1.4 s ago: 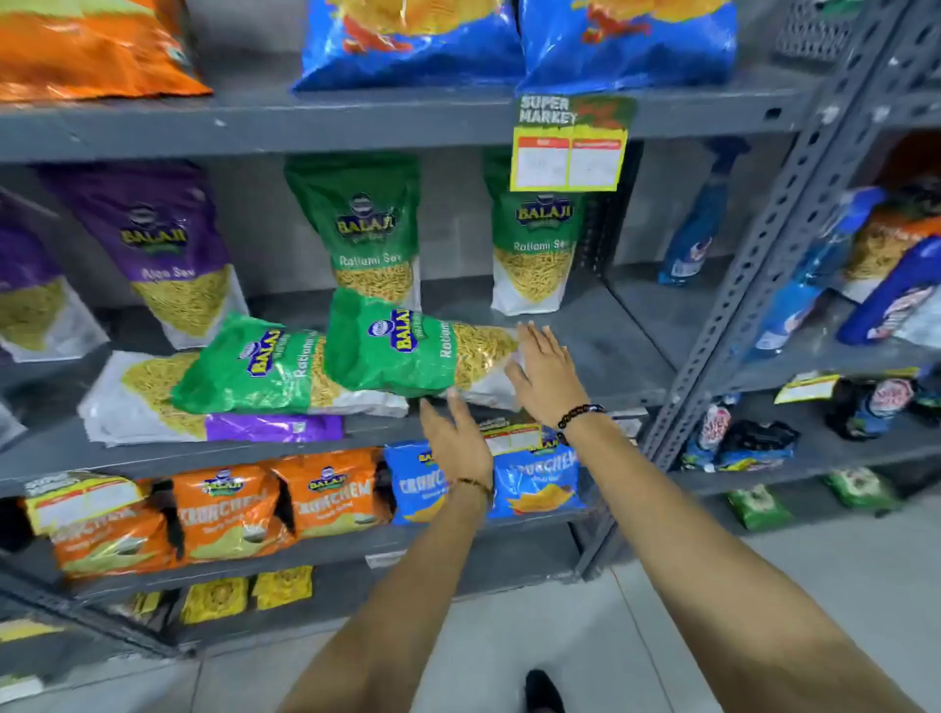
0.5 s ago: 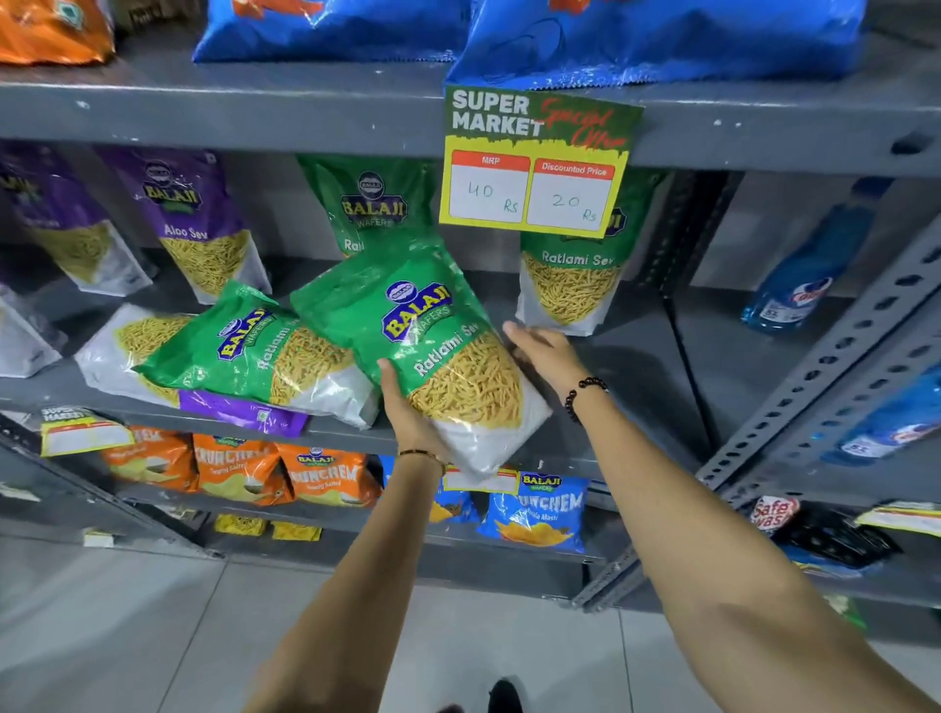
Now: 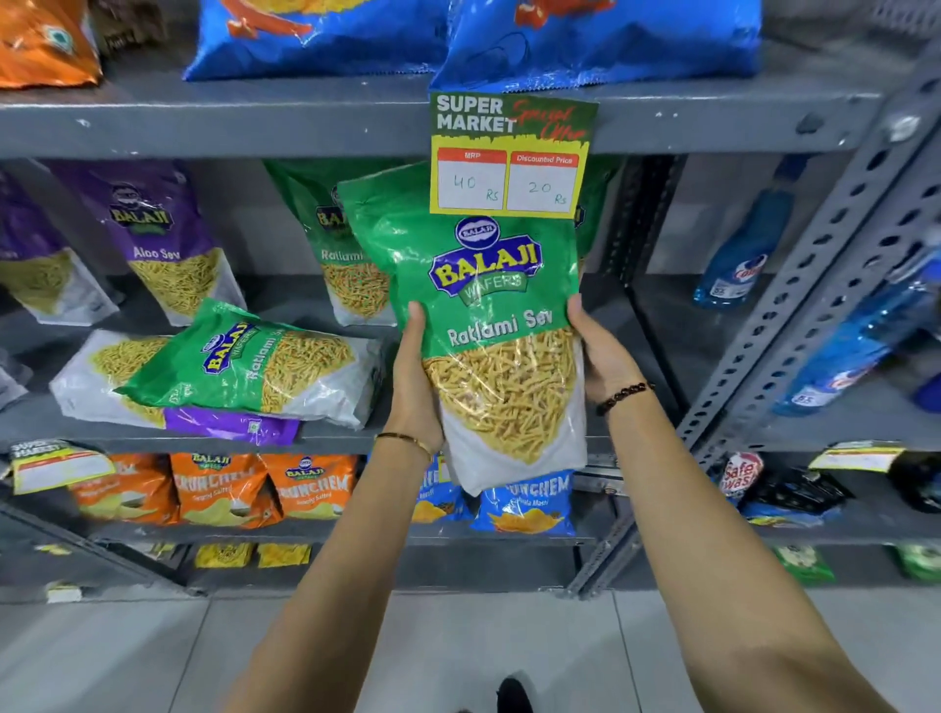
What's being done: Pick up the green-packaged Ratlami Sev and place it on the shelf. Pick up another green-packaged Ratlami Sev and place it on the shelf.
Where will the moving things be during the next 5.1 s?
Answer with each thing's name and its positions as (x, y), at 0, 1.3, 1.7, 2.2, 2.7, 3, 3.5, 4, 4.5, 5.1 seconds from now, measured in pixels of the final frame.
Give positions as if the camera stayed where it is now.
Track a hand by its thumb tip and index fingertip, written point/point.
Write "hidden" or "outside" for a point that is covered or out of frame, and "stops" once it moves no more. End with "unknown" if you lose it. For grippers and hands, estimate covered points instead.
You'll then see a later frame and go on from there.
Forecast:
green Ratlami Sev packet: (493, 326) (561, 296) (564, 305) (575, 308) stops
green Ratlami Sev packet: (253, 368) (253, 368) (253, 368) (253, 372) (267, 369) (271, 373) (250, 357) (115, 388) (254, 358) (352, 298)
left hand: (426, 310)/(470, 307) (507, 287)/(525, 283) (432, 334)/(434, 337) (291, 390)/(325, 406) (253, 377)/(296, 386) (256, 380)/(299, 389) (200, 379)/(255, 372) (48, 394)/(98, 393) (211, 359)/(256, 363) (316, 320)/(334, 312)
right hand: (561, 299)/(530, 306) (614, 295)/(605, 285) (593, 347)/(594, 354) (373, 348)/(399, 347) (312, 320)/(336, 312) (317, 329)/(339, 338) (307, 368)/(317, 380) (280, 412)/(233, 424) (357, 375)/(337, 378) (423, 327)/(410, 317)

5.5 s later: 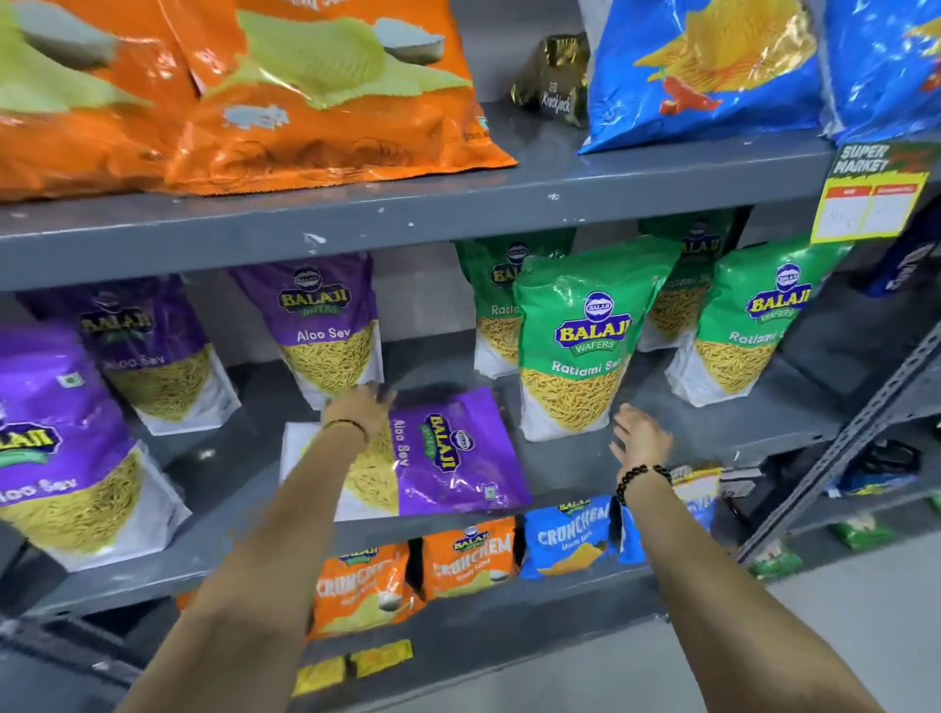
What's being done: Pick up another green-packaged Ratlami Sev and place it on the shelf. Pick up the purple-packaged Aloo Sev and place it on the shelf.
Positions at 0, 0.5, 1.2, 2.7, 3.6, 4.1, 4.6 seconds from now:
purple Aloo Sev packet: (404, 459) (367, 487) (249, 507) (317, 401) stops
left hand: (391, 391)/(375, 389) (352, 455)/(345, 449) (278, 549)/(288, 509) (321, 498)/(299, 488) (316, 500)/(294, 482) (229, 537)/(180, 534) (171, 541)/(52, 560)
right hand: (619, 412)/(615, 409) (451, 496)/(432, 515) (390, 488)/(413, 452) (364, 490)/(383, 445) (369, 494)/(386, 453) stops

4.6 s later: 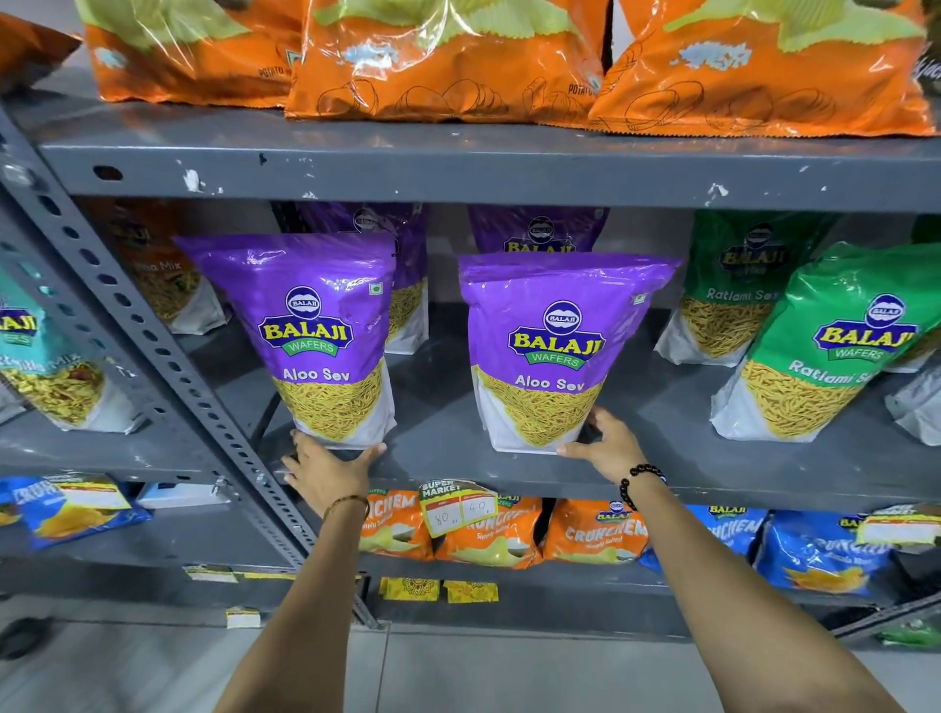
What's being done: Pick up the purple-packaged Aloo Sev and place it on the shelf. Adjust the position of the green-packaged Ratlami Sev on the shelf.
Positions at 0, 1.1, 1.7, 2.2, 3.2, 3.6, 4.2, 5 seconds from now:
green Ratlami Sev packet: (923, 400) (923, 400) (923, 400) (923, 400) (923, 400) (923, 400) (923, 400) outside
left hand: (384, 443)/(296, 433) (492, 484)/(420, 451) (753, 459)/(693, 408) (762, 439)/(723, 415) (750, 456)/(711, 428) (747, 453)/(711, 429) (773, 495)/(735, 457) outside/(882, 390)
right hand: (555, 450)/(569, 410) (629, 492)/(662, 446) (819, 461)/(857, 431) (796, 441)/(800, 408) (801, 462)/(797, 432) (800, 459)/(797, 433) (855, 497)/(864, 446) outside

